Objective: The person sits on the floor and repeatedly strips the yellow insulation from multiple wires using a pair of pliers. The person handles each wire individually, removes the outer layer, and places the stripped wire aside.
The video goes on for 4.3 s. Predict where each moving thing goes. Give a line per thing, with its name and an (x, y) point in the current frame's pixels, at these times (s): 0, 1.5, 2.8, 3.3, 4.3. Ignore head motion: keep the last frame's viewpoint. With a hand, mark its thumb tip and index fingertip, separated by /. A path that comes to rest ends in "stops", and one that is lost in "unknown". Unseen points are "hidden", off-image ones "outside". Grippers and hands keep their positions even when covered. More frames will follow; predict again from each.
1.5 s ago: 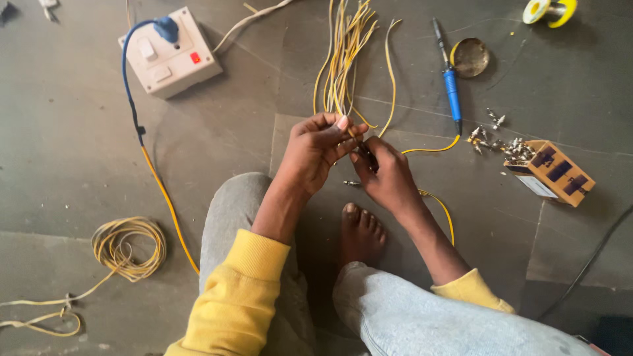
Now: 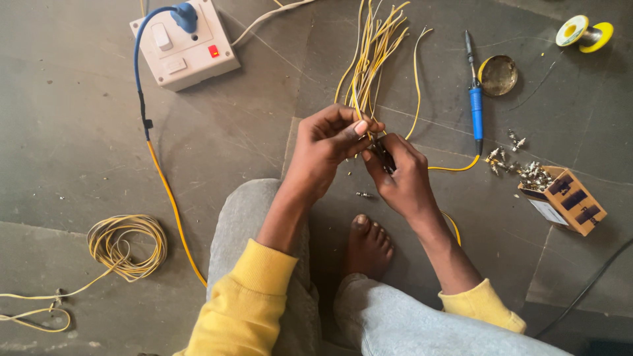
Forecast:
left hand: (363, 124)/(366, 124) (364, 127)/(371, 126) (364, 123)/(375, 127) (364, 119)/(380, 116) (367, 128)/(366, 128)
right hand: (366, 151)/(379, 152) (374, 149)/(379, 133) (370, 151)/(373, 132) (368, 152)/(379, 148) (376, 153)/(379, 137)

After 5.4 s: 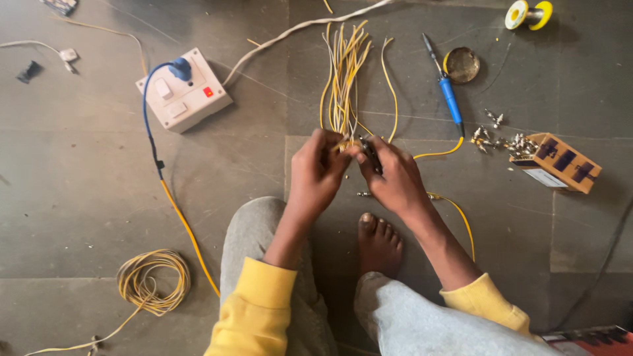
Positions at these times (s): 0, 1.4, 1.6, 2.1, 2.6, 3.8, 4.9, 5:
wire stripping pliers with red and blue handles: (372, 156) (370, 166) (369, 164) (361, 157) (369, 158) (365, 165) (424, 178) (426, 159)
short yellow wire: (336, 147) (341, 160) (340, 159) (320, 130) (347, 147) (326, 148) (406, 114) (415, 91)
left hand: (353, 149)/(338, 145) (350, 165)/(350, 160) (363, 172)/(343, 160) (342, 145)/(325, 137) (348, 153)/(348, 146) (345, 152)/(338, 152) (349, 141)/(353, 138) (349, 143)/(354, 145)
right hand: (359, 154)/(364, 145) (365, 167)/(366, 158) (361, 167)/(369, 158) (350, 154)/(358, 146) (360, 157)/(363, 149) (347, 171)/(352, 160) (411, 170)/(411, 173) (415, 149)/(417, 156)

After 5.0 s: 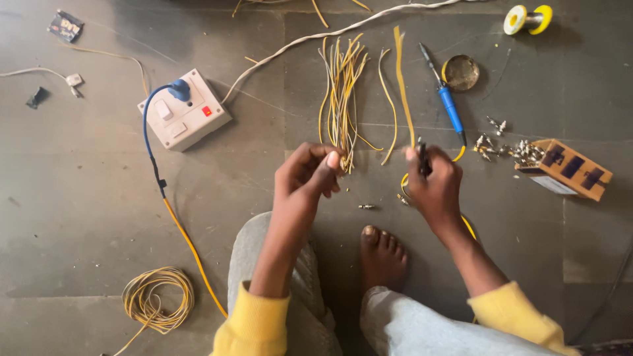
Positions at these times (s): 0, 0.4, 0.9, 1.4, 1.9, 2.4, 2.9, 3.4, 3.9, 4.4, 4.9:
wire stripping pliers with red and blue handles: (422, 160) (423, 156) (380, 103) (298, 103) (383, 136) (379, 157) (350, 150) stops
bunch of cut yellow wires: (340, 101) (340, 101) (340, 101) (297, 107) (290, 100) stops
left hand: (335, 156)/(342, 156) (336, 220)/(346, 226) (356, 258)/(361, 269) (322, 238)/(327, 254) (271, 152)/(259, 157) (296, 148)/(284, 156) (319, 124)/(300, 121) (323, 124)/(305, 122) (325, 124)/(305, 123) (327, 126)/(309, 124) (333, 129)/(314, 121)
right hand: (411, 151)/(413, 158) (409, 149)/(410, 147) (366, 113)/(378, 96) (297, 113)/(305, 84) (368, 130)/(367, 131) (365, 156)/(365, 157) (336, 150)/(345, 147) (339, 149)/(341, 139) (339, 149)/(339, 138) (337, 149)/(342, 142) (338, 148)/(348, 146)

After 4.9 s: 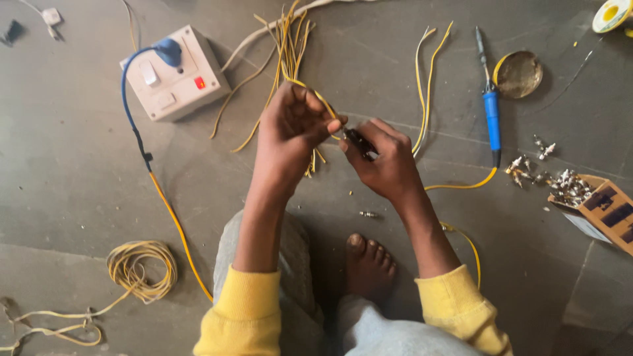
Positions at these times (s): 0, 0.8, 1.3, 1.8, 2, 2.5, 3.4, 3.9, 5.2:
wire stripping pliers with red and blue handles: (360, 143) (357, 143) (358, 140) (360, 139) (358, 139) (359, 139) (355, 137) (350, 132) (372, 124)
short yellow wire: (303, 86) (297, 88) (302, 82) (303, 86) (300, 86) (297, 81) (297, 89) (291, 83) (287, 84)
left hand: (340, 120)/(318, 105) (330, 114)/(335, 105) (334, 116)/(339, 107) (334, 116)/(339, 107) (333, 115)/(341, 105) (329, 104)/(331, 88) (332, 113)/(336, 97) (316, 102)/(321, 89) (323, 109)/(331, 93)
right hand: (343, 139)/(356, 138) (343, 141)/(353, 136) (341, 138)/(354, 136) (340, 138)/(354, 136) (340, 137)/(354, 135) (339, 136)/(356, 136) (334, 135)/(350, 135) (329, 133)/(345, 128) (351, 126)/(346, 132)

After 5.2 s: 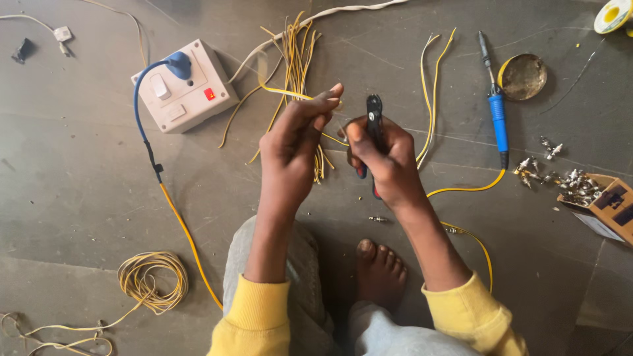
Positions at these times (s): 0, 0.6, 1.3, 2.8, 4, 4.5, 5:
wire stripping pliers with red and blue handles: (375, 131) (395, 127) (375, 140) (374, 149) (380, 151) (383, 144) (414, 118)
short yellow wire: (289, 93) (289, 117) (334, 136) (341, 143) (341, 142) (339, 149) (358, 139)
left hand: (325, 117)/(333, 101) (298, 129)/(301, 113) (340, 139)/(337, 133) (353, 144)/(354, 137) (358, 141)/(353, 141) (361, 133)/(337, 148) (360, 142)/(368, 146)
right hand: (354, 132)/(349, 139) (371, 127)/(372, 131) (355, 143)/(356, 137) (367, 146)/(359, 108) (368, 147)/(370, 136) (374, 138)/(380, 130) (386, 120)/(375, 113)

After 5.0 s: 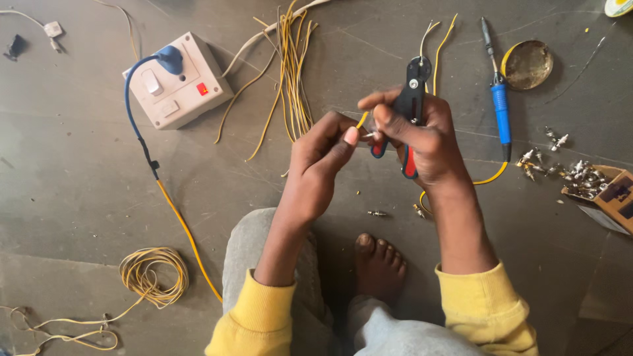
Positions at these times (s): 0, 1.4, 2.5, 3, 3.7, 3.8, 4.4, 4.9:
wire stripping pliers with red and blue handles: (408, 111) (381, 137) (339, 178) (404, 223) (446, 155) (452, 152) (433, 204) (388, 215)
short yellow wire: (351, 133) (328, 134) (309, 140) (354, 170) (431, 102) (426, 96) stops
short yellow wire: hidden hidden hidden hidden hidden hidden (311, 115) (341, 131)
left hand: (352, 137)/(361, 140) (359, 144)/(349, 129) (305, 111)/(317, 106) (333, 108)/(332, 107) (320, 124)/(298, 127) (318, 121)/(297, 123) (313, 105)/(303, 119) (350, 142)/(340, 145)
right hand: (379, 114)/(368, 107) (356, 138)/(374, 134) (318, 195)/(319, 196) (384, 222)/(378, 230) (435, 146)/(441, 155) (439, 147)/(449, 150) (418, 195)/(415, 184) (369, 202)/(363, 204)

